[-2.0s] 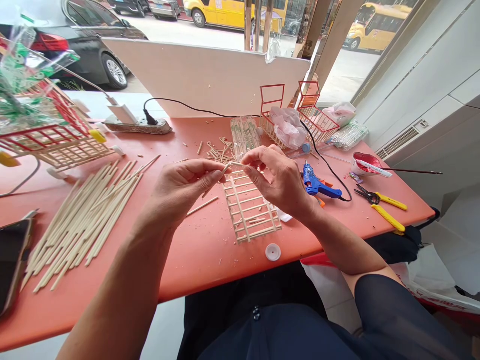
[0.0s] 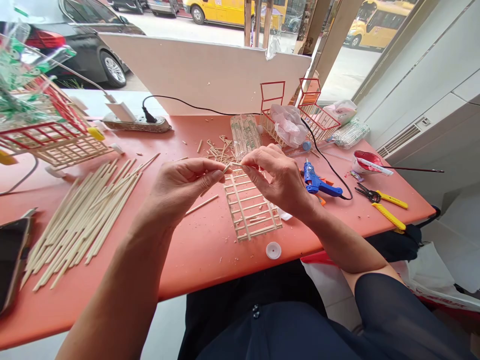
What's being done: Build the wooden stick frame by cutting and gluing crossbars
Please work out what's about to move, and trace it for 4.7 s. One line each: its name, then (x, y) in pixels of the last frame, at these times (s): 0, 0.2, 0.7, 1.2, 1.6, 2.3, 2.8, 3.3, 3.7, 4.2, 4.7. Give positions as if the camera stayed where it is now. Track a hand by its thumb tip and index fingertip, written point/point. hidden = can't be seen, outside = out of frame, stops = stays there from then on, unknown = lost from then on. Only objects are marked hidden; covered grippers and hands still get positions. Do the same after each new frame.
right hand: (244, 165)/(245, 175) (244, 165)/(244, 175) (243, 167)/(239, 170) (241, 166)/(237, 171) (239, 164)/(236, 168) (239, 165)/(235, 170) (241, 169)/(236, 173) (236, 171)/(233, 174) stops

